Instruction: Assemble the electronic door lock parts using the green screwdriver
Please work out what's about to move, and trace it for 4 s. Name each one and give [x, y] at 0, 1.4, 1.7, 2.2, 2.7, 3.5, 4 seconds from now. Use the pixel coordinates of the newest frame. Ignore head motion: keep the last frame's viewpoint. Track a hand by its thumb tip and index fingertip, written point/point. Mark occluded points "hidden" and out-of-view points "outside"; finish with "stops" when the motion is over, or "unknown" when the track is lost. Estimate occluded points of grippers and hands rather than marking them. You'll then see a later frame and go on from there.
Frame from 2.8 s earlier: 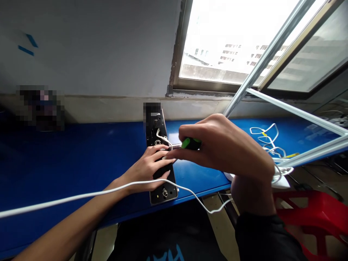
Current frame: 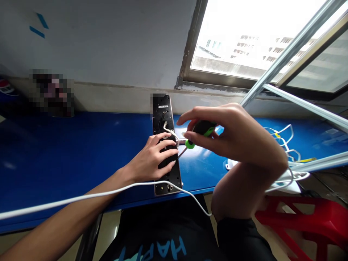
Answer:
green and black screwdriver: [198, 135] [198, 133] [205, 130] [204, 130] [202, 130] [200, 137] [201, 135]
right hand: [188, 134]/[179, 128] [194, 135]/[187, 124] [206, 135]/[194, 115] [205, 134]/[192, 119] [203, 135]/[189, 122] [192, 142]/[181, 129] [193, 140]/[185, 121]

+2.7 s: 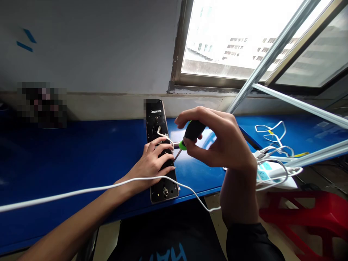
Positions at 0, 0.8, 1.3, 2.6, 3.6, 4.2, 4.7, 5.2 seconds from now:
green and black screwdriver: [190, 135] [189, 142] [190, 140] [199, 132] [217, 116] [221, 115] [213, 127] [198, 153]
black electronic door lock panel: [160, 149] [160, 149] [160, 149] [161, 148] [173, 145] [173, 145] [173, 145] [169, 147]
left hand: [174, 166]/[174, 161] [173, 166]/[173, 161] [173, 166]/[173, 161] [168, 155]/[170, 156] [190, 141]/[193, 145] [189, 143]/[196, 146] unknown
right hand: [192, 139]/[177, 128] [182, 147]/[169, 135] [183, 145]/[172, 127] [197, 135]/[189, 119] [213, 120]/[212, 114] [215, 119]/[215, 112] [207, 129]/[205, 122] [189, 158]/[188, 148]

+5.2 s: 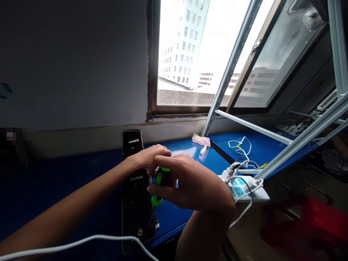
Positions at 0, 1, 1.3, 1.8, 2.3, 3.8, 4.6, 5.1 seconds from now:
green and black screwdriver: [161, 186] [156, 199] [149, 197] [145, 183] [124, 182] [121, 182] [111, 193] [119, 182]
black electronic door lock panel: [137, 181] [124, 189] [118, 191] [112, 191] [105, 192] [111, 187] [115, 190] [116, 190]
right hand: [152, 191]/[151, 181] [147, 203]/[149, 188] [144, 195]/[142, 180] [143, 164]/[148, 149] [109, 182]/[120, 159] [98, 186]/[127, 165] [81, 204]/[93, 184] [100, 192]/[109, 166]

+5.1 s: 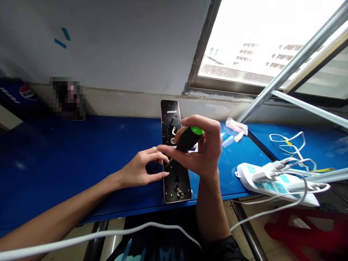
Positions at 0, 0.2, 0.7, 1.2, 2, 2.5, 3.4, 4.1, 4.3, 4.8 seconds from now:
green and black screwdriver: [185, 141] [181, 143] [187, 142] [186, 138] [186, 140] [186, 138] [188, 139] [192, 136] [195, 135] [218, 128]
small black screw: hidden hidden hidden hidden hidden hidden [167, 166] [167, 165] [167, 164] [174, 158]
left hand: [167, 174]/[167, 164] [167, 174]/[169, 161] [167, 174]/[168, 162] [167, 174]/[167, 162] [167, 175]/[168, 162] [167, 175]/[168, 162] [167, 174]/[168, 162] [167, 174]/[168, 163] [168, 168]/[169, 165] [174, 159]/[177, 159]
right hand: [162, 147]/[182, 122] [170, 148]/[172, 129] [174, 149]/[180, 126] [176, 146]/[179, 123] [178, 149]/[179, 125] [175, 147]/[178, 125] [179, 150]/[182, 124] [187, 147]/[190, 121] [190, 145]/[196, 120] [207, 134]/[223, 114]

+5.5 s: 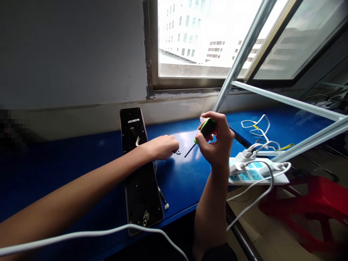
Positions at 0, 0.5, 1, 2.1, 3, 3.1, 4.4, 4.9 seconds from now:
green and black screwdriver: [203, 133] [207, 134] [207, 133] [207, 134] [209, 134] [209, 134] [178, 144] [165, 153]
black electronic door lock panel: [139, 165] [139, 165] [139, 165] [139, 165] [139, 165] [139, 165] [139, 158] [135, 150]
left hand: [170, 152]/[171, 157] [174, 150]/[179, 154] [173, 151]/[180, 154] [172, 154]/[182, 155] [173, 159]/[182, 162] [172, 161]/[181, 165] [159, 169]/[157, 171] [148, 163]/[158, 161]
right hand: [200, 134]/[203, 119] [203, 136]/[205, 120] [203, 136]/[205, 121] [203, 136]/[206, 121] [203, 136]/[207, 121] [204, 136]/[208, 121] [174, 149]/[172, 126] [163, 158]/[155, 136]

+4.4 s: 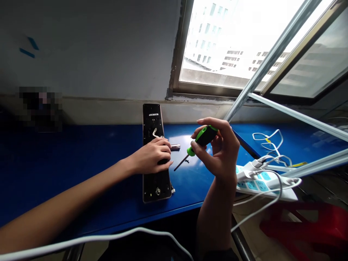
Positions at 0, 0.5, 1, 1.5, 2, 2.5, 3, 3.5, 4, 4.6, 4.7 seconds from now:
green and black screwdriver: [200, 141] [190, 147] [184, 157] [189, 158] [187, 156] [183, 154] [183, 153] [184, 150] [193, 146] [207, 140] [210, 139]
black electronic door lock panel: [156, 150] [154, 142] [154, 143] [155, 143] [154, 143] [152, 144] [151, 144] [153, 143] [154, 142] [159, 141] [161, 142]
small black screw: hidden hidden hidden hidden hidden hidden hidden hidden [167, 173] [170, 165] [172, 163]
left hand: [173, 163]/[170, 165] [164, 156]/[172, 156] [159, 184]/[170, 176] [165, 182]/[170, 172] [165, 183]/[172, 173] [165, 183]/[171, 173] [165, 183]/[172, 173] [165, 183]/[172, 173] [160, 173]/[172, 171] [170, 170]/[173, 166] [174, 168]/[175, 166]
right hand: [195, 145]/[199, 124] [185, 151]/[186, 131] [171, 159]/[173, 146] [177, 158]/[173, 151] [182, 159]/[173, 138] [176, 156]/[170, 144] [177, 156]/[171, 139] [178, 155]/[174, 135] [187, 149]/[189, 130] [200, 142]/[208, 126] [204, 140]/[213, 126]

